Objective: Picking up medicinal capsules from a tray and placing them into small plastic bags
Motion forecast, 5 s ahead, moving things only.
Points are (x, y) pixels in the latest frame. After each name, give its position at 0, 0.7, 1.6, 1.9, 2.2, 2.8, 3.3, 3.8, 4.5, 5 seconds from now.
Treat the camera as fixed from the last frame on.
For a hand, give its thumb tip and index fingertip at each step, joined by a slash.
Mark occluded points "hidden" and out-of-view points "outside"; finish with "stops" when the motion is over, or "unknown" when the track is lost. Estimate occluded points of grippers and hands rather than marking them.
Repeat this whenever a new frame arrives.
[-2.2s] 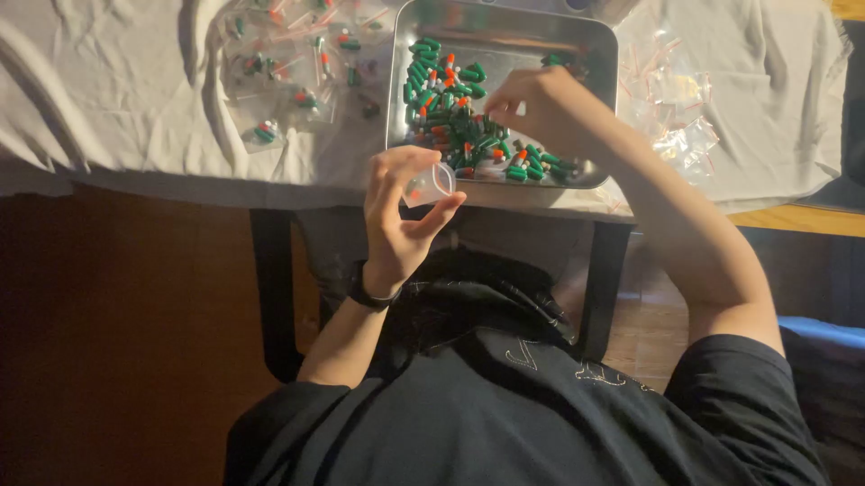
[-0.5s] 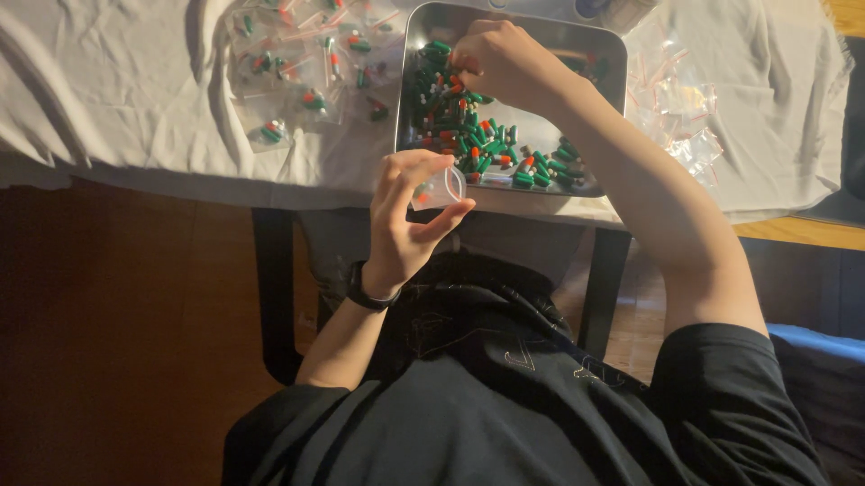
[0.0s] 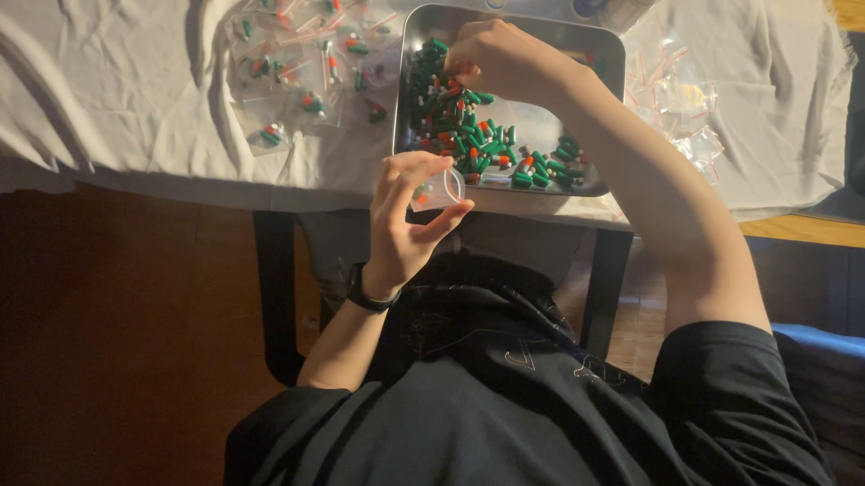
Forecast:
small clear zip bag: (438, 190) (433, 178) (436, 139) (446, 144) (449, 184) (483, 227) (512, 244) (522, 246) (284, 9) hidden
left hand: (468, 201)/(449, 165) (466, 186)/(438, 148) (477, 135)/(436, 104) (482, 150)/(450, 113) (467, 175)/(459, 170) (484, 227)/(476, 227) (514, 245)/(515, 235) (520, 247)/(517, 236) (287, 16)/(291, 7) (310, 32)/(309, 36)
right hand: (467, 75)/(456, 81) (489, 81)/(488, 74) (479, 107)/(474, 105) (465, 124)/(474, 102) (471, 179)/(470, 126) (477, 233)/(482, 227) (516, 242)/(519, 242) (536, 240)/(540, 239) (578, 209)/(567, 213) (661, 164)/(652, 175)

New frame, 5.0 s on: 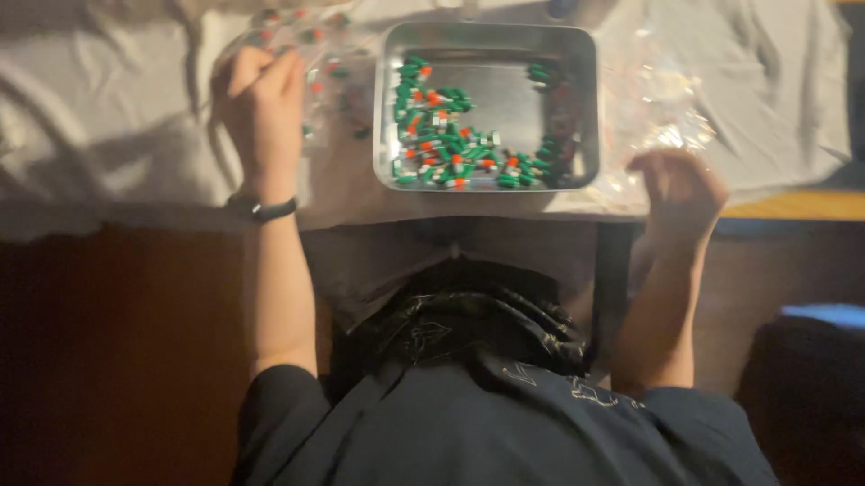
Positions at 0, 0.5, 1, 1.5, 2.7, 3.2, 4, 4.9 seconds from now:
small clear zip bag: hidden hidden (675, 97) (560, 162) (493, 193) (497, 216) (447, 207) (440, 203)
left hand: (297, 62)/(297, 66) (337, 113)/(342, 102) (356, 122)/(362, 116) (464, 186)/(466, 164) (511, 201)/(504, 163) (512, 233)/(515, 181) (472, 208)/(456, 180) (471, 208)/(444, 169)
right hand: (647, 152)/(641, 164) (672, 88)/(687, 72) (685, 85)/(678, 80) (566, 172)/(567, 159) (496, 203)/(498, 168) (480, 235)/(485, 217) (548, 90)/(540, 84) (465, 198)/(457, 186)

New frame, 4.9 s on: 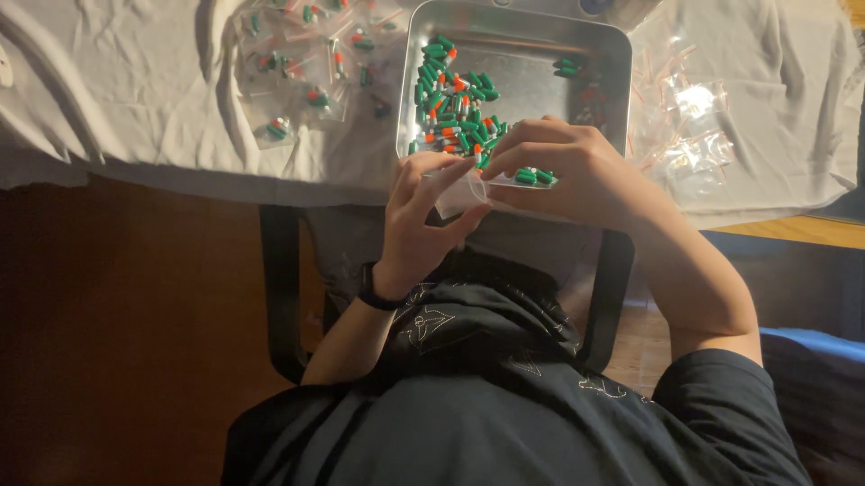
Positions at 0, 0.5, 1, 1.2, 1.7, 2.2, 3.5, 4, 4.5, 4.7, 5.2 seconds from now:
small clear zip bag: (461, 194) (480, 203) (445, 178) (441, 178) (444, 180) (442, 179) (432, 172) (426, 174) (449, 187) (458, 197) (475, 209)
left hand: (492, 202)/(470, 159) (504, 213)/(496, 172) (473, 183)/(451, 146) (470, 179)/(446, 145) (468, 179)/(447, 147) (468, 180)/(445, 148) (456, 176)/(427, 146) (453, 177)/(427, 145) (474, 191)/(453, 161) (475, 200)/(461, 169) (486, 206)/(478, 206)
right hand: (489, 192)/(483, 178) (486, 106)/(482, 109) (485, 136)/(479, 133) (466, 168)/(459, 163) (470, 88)/(462, 87) (500, 67)/(477, 64) (454, 155)/(440, 145) (442, 175)/(435, 164) (454, 192)/(454, 174) (475, 194)/(478, 174) (490, 212)/(490, 172)

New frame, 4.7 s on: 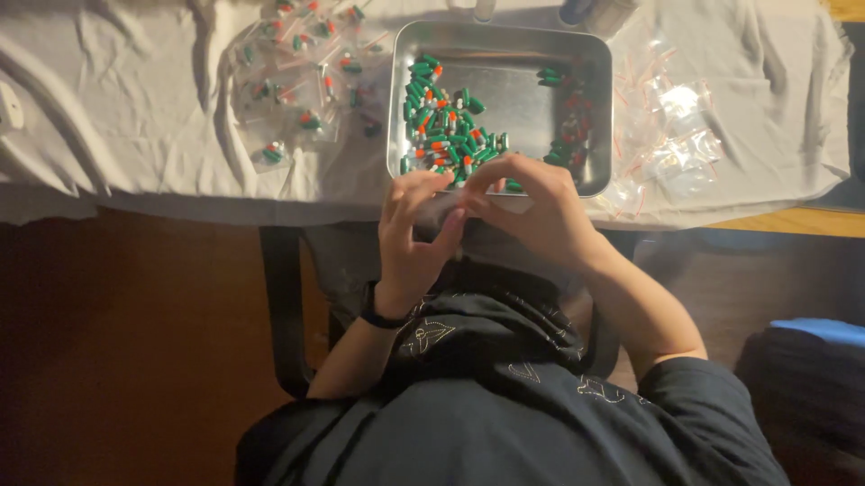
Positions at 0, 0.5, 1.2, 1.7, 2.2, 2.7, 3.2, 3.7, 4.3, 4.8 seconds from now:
small clear zip bag: (447, 207) (465, 217) (468, 230) (477, 221) (247, 54) (264, 56) hidden hidden hidden hidden
left hand: (465, 208)/(448, 179) (475, 214)/(468, 213) (470, 219)/(467, 217) (469, 214)/(474, 211) (227, 65)/(230, 50) (259, 92)/(264, 75) (380, 182)/(393, 172) (375, 176)/(387, 169) (383, 179)/(395, 170) (383, 179)/(395, 170)
right hand: (464, 202)/(465, 183) (481, 219)/(476, 180) (482, 220)/(488, 217) (489, 210)/(494, 210) (563, 188)/(558, 184) (688, 136)/(685, 136) (680, 69)/(673, 65) (649, 74)/(652, 70) (716, 70)/(707, 59) (651, 71)/(659, 71)

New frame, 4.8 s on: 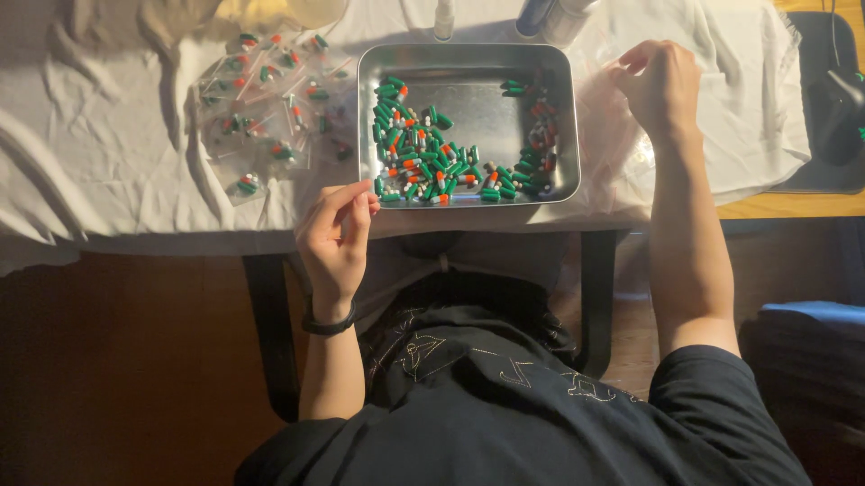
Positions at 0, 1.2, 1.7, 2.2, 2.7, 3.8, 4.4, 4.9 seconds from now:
small clear zip bag: (611, 81) (469, 187) (467, 188) (467, 208) (473, 207) (425, 217) stops
left hand: (358, 197)/(369, 187) (496, 204)/(469, 160) (494, 193)/(466, 152) (490, 203)/(474, 167) (482, 218)/(477, 175) (448, 215)/(429, 192) (442, 212)/(412, 180) (444, 214)/(423, 187)
right hand: (614, 69)/(621, 69) (470, 182)/(480, 159) (470, 180)/(480, 167) (465, 201)/(466, 192) (465, 227)/(461, 217) (513, 97)/(500, 86) (446, 190)/(436, 174) (431, 114)/(423, 117)

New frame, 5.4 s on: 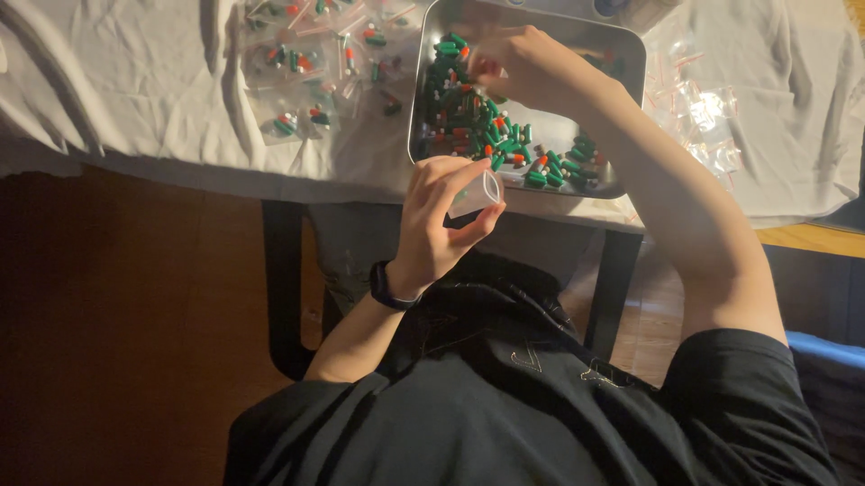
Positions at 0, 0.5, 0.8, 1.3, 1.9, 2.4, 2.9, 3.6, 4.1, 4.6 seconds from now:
small clear zip bag: (474, 193) (474, 193) (474, 193) (476, 192) (445, 167) (441, 174) (454, 178) (464, 158) (480, 172) (485, 207)
left hand: (500, 202)/(487, 166) (500, 203)/(485, 167) (500, 203)/(486, 168) (501, 200)/(485, 165) (469, 177)/(444, 145) (464, 175)/(443, 147) (475, 179)/(456, 150) (490, 160)/(468, 123) (506, 187)/(485, 146) (495, 209)/(486, 208)
right hand: (487, 79)/(485, 82) (480, 81)/(476, 82) (478, 82)/(482, 79) (490, 92)/(481, 95) (466, 154)/(464, 150) (501, 106)/(498, 111) (506, 133)/(500, 122) (490, 156)/(486, 144) (493, 172)/(499, 160) (493, 211)/(498, 207)

